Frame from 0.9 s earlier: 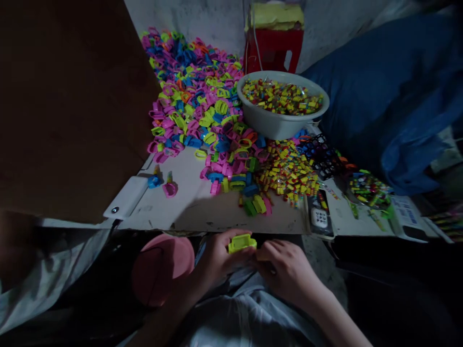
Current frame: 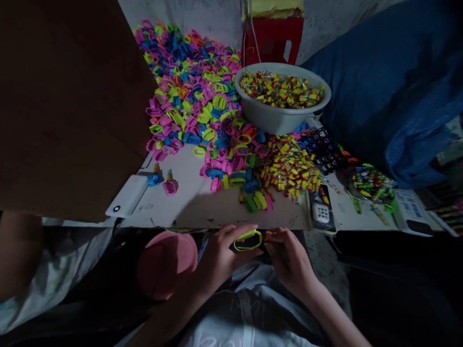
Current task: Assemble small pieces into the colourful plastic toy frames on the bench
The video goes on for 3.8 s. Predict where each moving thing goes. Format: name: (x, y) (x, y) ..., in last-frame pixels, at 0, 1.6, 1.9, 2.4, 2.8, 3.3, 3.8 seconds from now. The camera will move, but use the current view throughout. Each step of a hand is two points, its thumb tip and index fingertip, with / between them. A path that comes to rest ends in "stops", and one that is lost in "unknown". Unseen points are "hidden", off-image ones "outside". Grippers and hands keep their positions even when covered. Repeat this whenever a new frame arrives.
yellow-green plastic toy frame: (247, 241) (181, 195) stops
small white case with black pattern: (322, 214) (322, 214) (322, 214) (322, 207) (303, 211) (282, 233) (278, 232)
left hand: (258, 250)/(256, 228) (196, 199)/(189, 187) (237, 216)/(238, 202) (318, 221)/(330, 198) (301, 209)/(300, 203) (287, 249)/(282, 221) (284, 248)/(284, 219)
right hand: (271, 245)/(267, 244) (335, 207)/(332, 202) (329, 206)/(327, 199) (334, 207)/(329, 199) (327, 223)/(325, 214) (324, 224)/(322, 215) (335, 216)/(333, 209)

